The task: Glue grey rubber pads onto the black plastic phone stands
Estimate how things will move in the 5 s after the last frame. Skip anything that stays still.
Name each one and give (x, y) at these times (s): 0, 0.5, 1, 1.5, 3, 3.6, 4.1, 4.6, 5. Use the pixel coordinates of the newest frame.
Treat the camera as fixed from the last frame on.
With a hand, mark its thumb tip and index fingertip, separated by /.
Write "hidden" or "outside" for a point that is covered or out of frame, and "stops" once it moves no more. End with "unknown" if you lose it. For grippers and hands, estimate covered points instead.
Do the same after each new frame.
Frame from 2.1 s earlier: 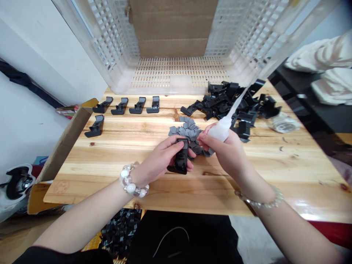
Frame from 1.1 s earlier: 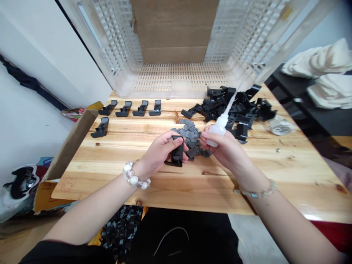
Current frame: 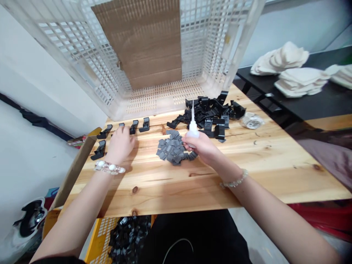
white glue bottle with long nozzle: (193, 132) (196, 129) (199, 129) (192, 133) (197, 134) (193, 135) (191, 136) (186, 140) (184, 142)
black plastic phone stand: (175, 122) (180, 120) (162, 133) (167, 140) (169, 148) stops
grey rubber pad: hidden hidden (186, 137) (180, 139) (183, 145) (181, 147) (179, 148) (176, 146) (175, 146)
left hand: (136, 136)/(133, 128) (176, 125)/(175, 119) (161, 137)/(164, 135) (163, 143)/(169, 139) (169, 151)/(172, 147) (170, 151)/(174, 146) (171, 152)/(174, 146) (170, 150)/(175, 144) (172, 150)/(178, 145)
right hand: (181, 139)/(187, 140) (187, 137)/(190, 135) (186, 136)/(191, 133) (179, 141)/(183, 139) (183, 143)/(187, 140) (179, 145)/(185, 142) (177, 148)/(182, 143) (173, 149)/(178, 149) (172, 153)/(175, 154)

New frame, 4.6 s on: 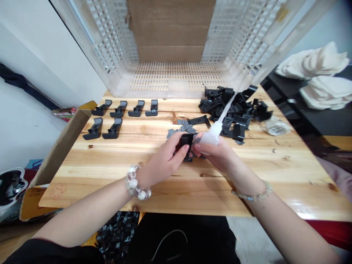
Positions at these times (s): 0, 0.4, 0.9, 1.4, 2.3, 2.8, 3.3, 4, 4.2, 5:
white glue bottle with long nozzle: (212, 136) (207, 138) (212, 135) (208, 138) (213, 132) (230, 119) (252, 121) (252, 124) (247, 125) (257, 126)
black plastic phone stand: (186, 143) (185, 143) (183, 142) (184, 145) (184, 141) (179, 140) (180, 147) (182, 161) stops
grey rubber pad: (196, 142) (194, 141) (192, 142) (188, 148) (185, 145) (179, 141) (182, 142) hidden hidden hidden
left hand: (190, 146)/(196, 139) (192, 146)/(198, 140) (191, 144)/(190, 148) (183, 146)/(192, 134) (190, 142)/(193, 138) (185, 139)/(186, 138) (186, 146)/(188, 148) (189, 162)/(190, 162) stops
right hand: (194, 145)/(198, 146) (190, 149)/(192, 150) (194, 145)/(195, 141) (190, 147)/(192, 147) (199, 132)/(203, 125) (235, 113)/(236, 119) (245, 112)/(248, 122) (240, 118)/(245, 121) (237, 119)/(240, 123) (244, 120)/(248, 121)

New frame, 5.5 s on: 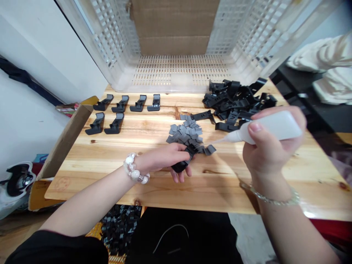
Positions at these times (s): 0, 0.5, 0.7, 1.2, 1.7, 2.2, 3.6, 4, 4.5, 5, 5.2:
white glue bottle with long nozzle: (269, 128) (278, 122) (255, 111) (219, 133) (225, 131) (217, 137) (217, 131) (216, 131) (214, 133) (208, 137) (212, 135)
black plastic phone stand: (184, 159) (184, 158) (186, 143) (189, 137) (193, 143) (193, 144) (193, 145) (192, 145) (192, 147) (185, 151) (184, 152)
grey rubber pad: hidden hidden (188, 136) (189, 132) (198, 132) (195, 136) hidden hidden hidden hidden hidden
left hand: (191, 160)/(193, 160) (192, 158)/(194, 159) (193, 144)/(195, 146) (196, 138)/(200, 135) (197, 146)/(203, 146) (195, 146)/(203, 146) (193, 149)/(197, 152) (193, 149)/(196, 153) (193, 149)/(197, 148) (193, 139)/(191, 140) (192, 139)/(191, 140)
right hand: (246, 126)/(254, 121) (265, 118)/(271, 115) (255, 114)/(267, 107) (197, 140)/(196, 133) (202, 133)/(205, 131) (201, 136)/(202, 137) (196, 140)/(206, 133) (196, 141)/(205, 134) (196, 143)/(204, 135) (192, 145)/(197, 138) (194, 141)/(200, 137)

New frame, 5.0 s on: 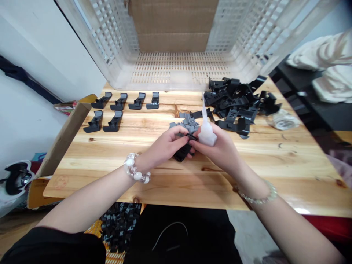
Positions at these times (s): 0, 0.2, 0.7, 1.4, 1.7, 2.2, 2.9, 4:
white glue bottle with long nozzle: (207, 134) (211, 132) (224, 125) (224, 125) (225, 125) (227, 122) (241, 112) (221, 123)
black plastic phone stand: (184, 149) (183, 149) (180, 149) (145, 118) (138, 115) (135, 118) (130, 123) (130, 123)
black plastic phone stand: (199, 114) (199, 114) (199, 114) (199, 114) (199, 114) (199, 114) (206, 114) (173, 132)
grey rubber pad: hidden hidden (187, 140) (145, 109) (139, 113) (137, 114) (134, 114) (134, 114)
left hand: (192, 137)/(190, 138) (191, 136)/(190, 138) (188, 135)/(186, 137) (150, 112)/(150, 107) (146, 117)/(136, 104) (148, 121)/(143, 111) (202, 118)/(199, 112) (175, 125)/(176, 121)
right hand: (191, 143)/(196, 135) (193, 139)/(199, 135) (201, 129)/(210, 128) (201, 130)/(211, 129) (203, 128)/(212, 128) (206, 125)/(214, 125) (224, 114)/(231, 114) (201, 132)/(211, 124)

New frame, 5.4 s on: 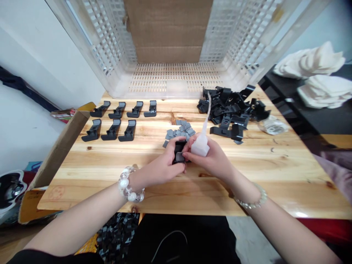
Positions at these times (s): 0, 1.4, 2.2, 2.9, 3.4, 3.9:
white glue bottle with long nozzle: (200, 145) (242, 120) (248, 127) (247, 127) (246, 126) (244, 128)
grey rubber pad: (180, 157) (178, 146) (179, 149) stops
left hand: (187, 166)/(187, 140) (184, 146)/(189, 142) (182, 151)/(186, 149) stops
right hand: (184, 154)/(189, 149) (241, 114)/(242, 119) (238, 123)/(244, 124) (236, 123)/(242, 124) (235, 124)/(242, 125) (231, 123)/(239, 125)

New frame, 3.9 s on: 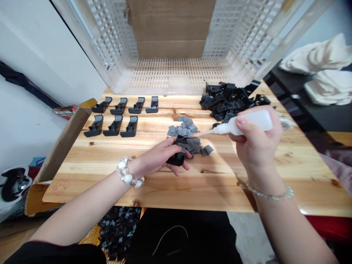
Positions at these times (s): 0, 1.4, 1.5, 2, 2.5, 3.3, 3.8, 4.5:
white glue bottle with long nozzle: (249, 123) (241, 114) (234, 121) (202, 137) (209, 134) (207, 136) (206, 137) (207, 135)
black plastic phone stand: (178, 151) (181, 142) (182, 142) (184, 145) (187, 151) stops
grey rubber pad: (180, 145) (182, 137) (183, 137) (185, 141) (190, 140) stops
left hand: (185, 147)/(188, 147) (184, 144)/(188, 141) (185, 144)/(188, 140) (188, 145)/(189, 141) (189, 149)/(193, 146) (190, 150)/(195, 147) (190, 151)/(192, 148) (193, 151)/(194, 147)
right hand: (235, 118)/(244, 119) (240, 116)/(246, 112) (225, 124)/(233, 117) (187, 145)/(190, 138) (193, 140)/(197, 138) (192, 142)/(196, 141) (193, 141)/(196, 140) (192, 141)/(199, 137)

